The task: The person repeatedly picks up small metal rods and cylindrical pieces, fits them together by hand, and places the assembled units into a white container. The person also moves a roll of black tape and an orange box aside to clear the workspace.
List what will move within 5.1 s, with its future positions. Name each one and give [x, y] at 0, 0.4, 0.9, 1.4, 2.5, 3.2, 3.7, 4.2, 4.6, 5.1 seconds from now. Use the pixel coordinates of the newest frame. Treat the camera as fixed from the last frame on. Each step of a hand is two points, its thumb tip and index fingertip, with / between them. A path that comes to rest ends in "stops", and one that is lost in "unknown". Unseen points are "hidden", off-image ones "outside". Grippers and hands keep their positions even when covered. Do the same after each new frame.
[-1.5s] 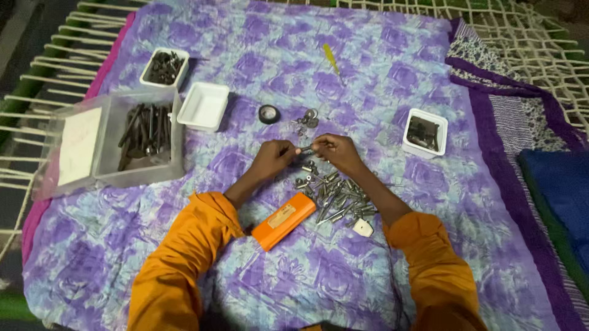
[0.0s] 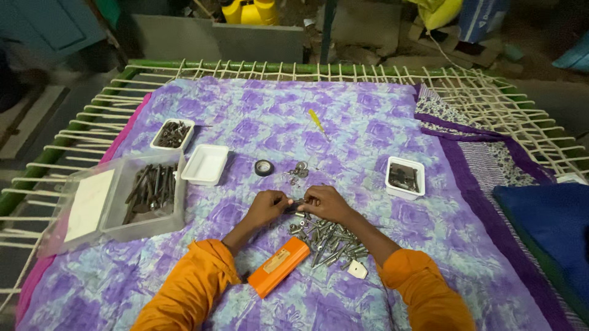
left hand: [291, 200]/[285, 206] [292, 202]/[286, 206] [292, 202]/[286, 207] [294, 202]/[287, 205] [287, 199]/[292, 196] stops
right hand: [301, 210]/[310, 202] [300, 206]/[311, 204] [299, 201]/[305, 200] [297, 211]/[303, 202] [301, 197]/[304, 195] [300, 206]/[304, 198] [304, 197]/[303, 197] [300, 197]/[301, 201] [299, 198]/[302, 198] [298, 202]/[298, 198]

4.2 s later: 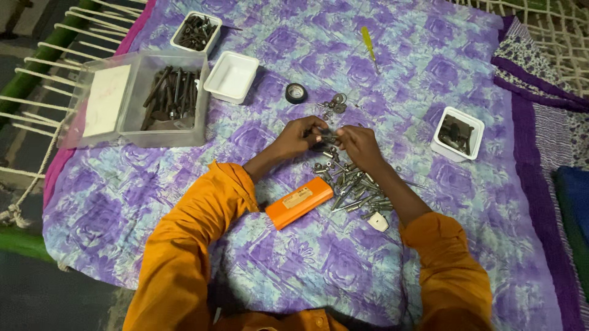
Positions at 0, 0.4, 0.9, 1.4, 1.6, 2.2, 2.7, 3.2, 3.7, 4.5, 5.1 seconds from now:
right hand: [334, 133]/[335, 138] [333, 135]/[336, 134] [331, 138]/[332, 134] [333, 141]/[339, 126] [330, 139]/[332, 123] [331, 143]/[330, 125] [337, 143]/[333, 123] [335, 141]/[334, 132] [336, 141]/[334, 137] [331, 141]/[328, 133] [334, 147]/[336, 137]

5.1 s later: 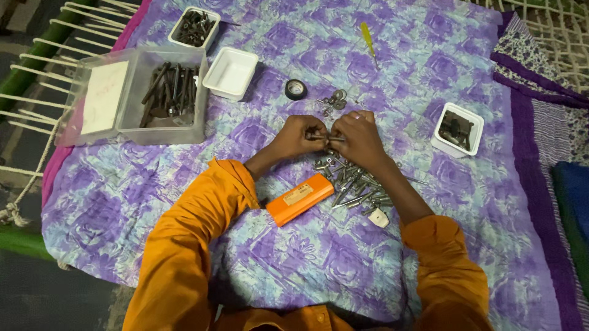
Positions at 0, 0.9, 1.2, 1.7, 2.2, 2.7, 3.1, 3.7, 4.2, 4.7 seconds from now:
right hand: [332, 145]/[335, 135] [334, 145]/[332, 137] [335, 144]/[328, 138] [332, 146]/[336, 136] [332, 146]/[332, 133] [330, 144]/[324, 132] [334, 145]/[329, 132] [328, 145]/[326, 132] [330, 145]/[328, 130] [328, 145]/[323, 125]

